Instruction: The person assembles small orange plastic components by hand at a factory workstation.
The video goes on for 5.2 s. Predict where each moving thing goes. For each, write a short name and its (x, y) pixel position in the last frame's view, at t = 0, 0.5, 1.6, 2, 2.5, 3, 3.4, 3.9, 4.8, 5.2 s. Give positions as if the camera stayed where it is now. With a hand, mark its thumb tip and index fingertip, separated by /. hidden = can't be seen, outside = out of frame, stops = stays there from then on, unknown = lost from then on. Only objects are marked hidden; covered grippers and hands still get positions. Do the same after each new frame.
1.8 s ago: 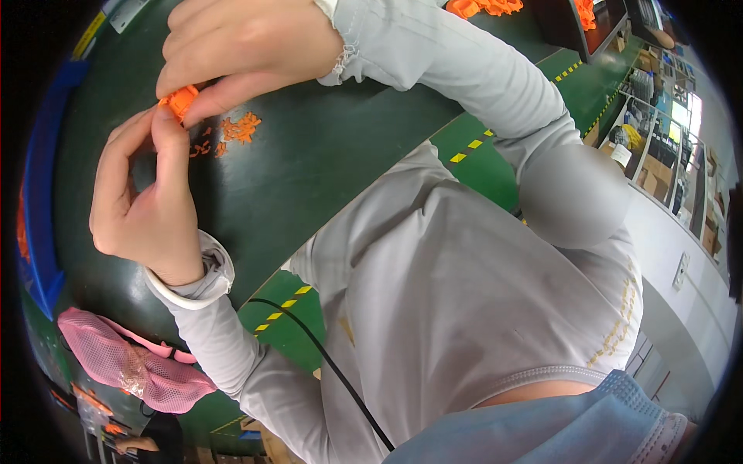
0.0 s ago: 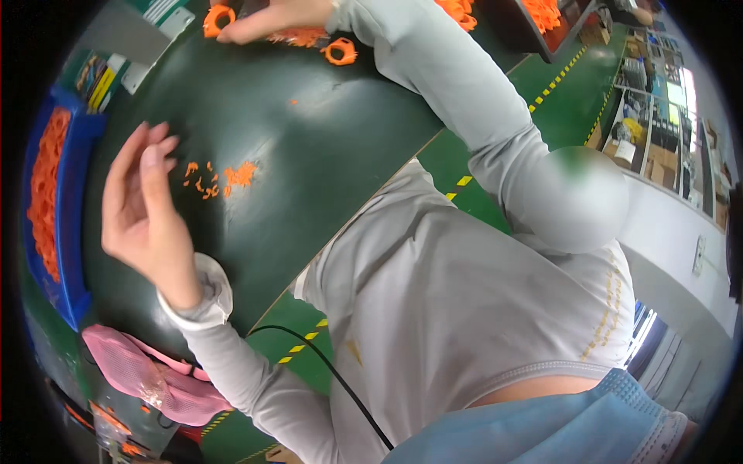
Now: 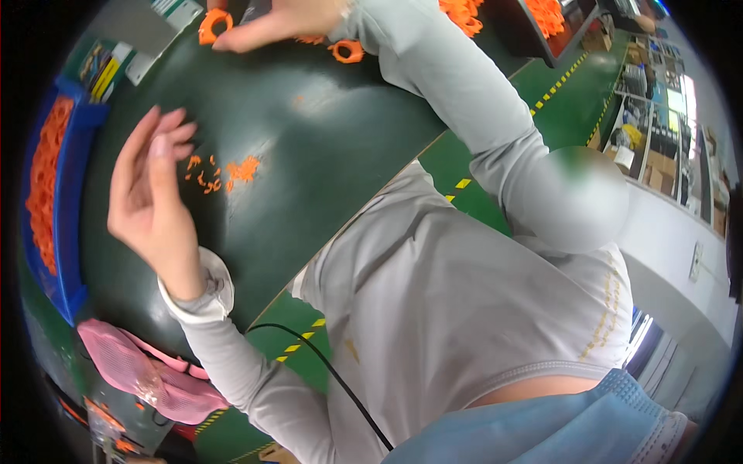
orange plastic ring housing: (215, 27) (106, 145) (161, 152) (170, 131) (164, 133) (171, 131) (168, 130) (184, 122) (196, 125) (196, 126)
left hand: (153, 134)/(148, 108) (103, 153)/(118, 127) (126, 173)/(165, 112) (144, 149)/(176, 99) (141, 145)/(170, 95) (147, 140)/(177, 98) (145, 136)/(179, 99) (197, 131)/(182, 108) (207, 127)/(195, 109) (205, 125)/(190, 113)
right hand: (243, 28)/outside (224, 89)/(214, 73) (202, 72)/(198, 63) (197, 75)/(189, 64) (194, 72)/(186, 60) (196, 78)/(196, 65) (205, 79)/(205, 70) (195, 106)/(195, 91) stops

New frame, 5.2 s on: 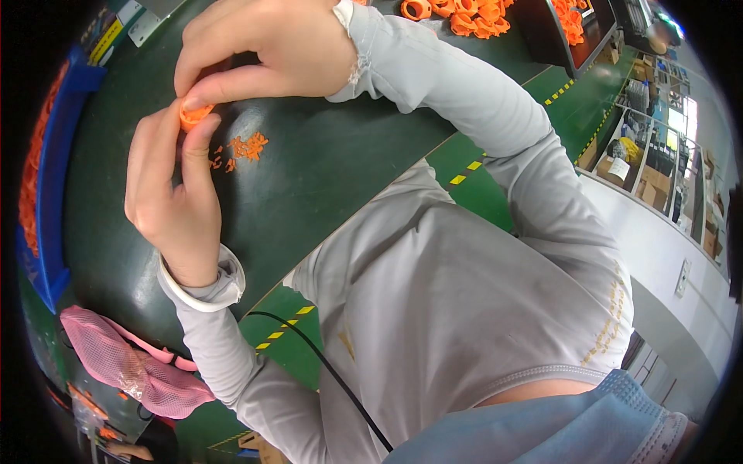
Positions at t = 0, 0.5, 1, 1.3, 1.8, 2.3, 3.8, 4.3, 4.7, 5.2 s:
orange plastic ring housing: (195, 115) (199, 113) (200, 123) (205, 127) (211, 131) (201, 120) (218, 123) (231, 130) (233, 130) (237, 133)
left hand: (204, 114)/(188, 100) (208, 117)/(195, 108) (194, 129)/(195, 113) (198, 136)/(202, 116) (211, 138)/(210, 120) (208, 124)/(193, 112) (216, 134)/(209, 119) (233, 134)/(220, 122) (232, 139)/(219, 127) (242, 136)/(228, 126)
right hand: (202, 92)/(203, 77) (205, 104)/(200, 99) (208, 91)/(213, 85) (221, 105)/(215, 96) (199, 123)/(200, 106) (194, 113)/(195, 99) (223, 101)/(228, 96) (235, 103)/(238, 101) (238, 109)/(232, 101) (247, 105)/(247, 101)

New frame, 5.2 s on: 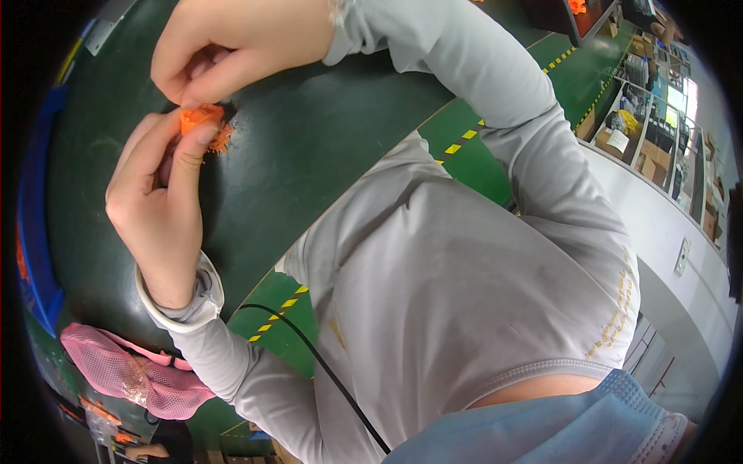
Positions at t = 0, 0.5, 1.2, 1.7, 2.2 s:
orange plastic ring housing: (201, 119) (201, 115) (142, 99) (159, 114) (175, 119)
left hand: (209, 122)/(194, 113) (194, 123)/(180, 106) (129, 124)/(149, 94) (139, 133)/(156, 105) (160, 126)/(168, 103)
right hand: (207, 88)/(208, 84) (174, 104)/(191, 82) (143, 95)/(169, 68) (180, 140)/(168, 98) (193, 101)/(203, 79)

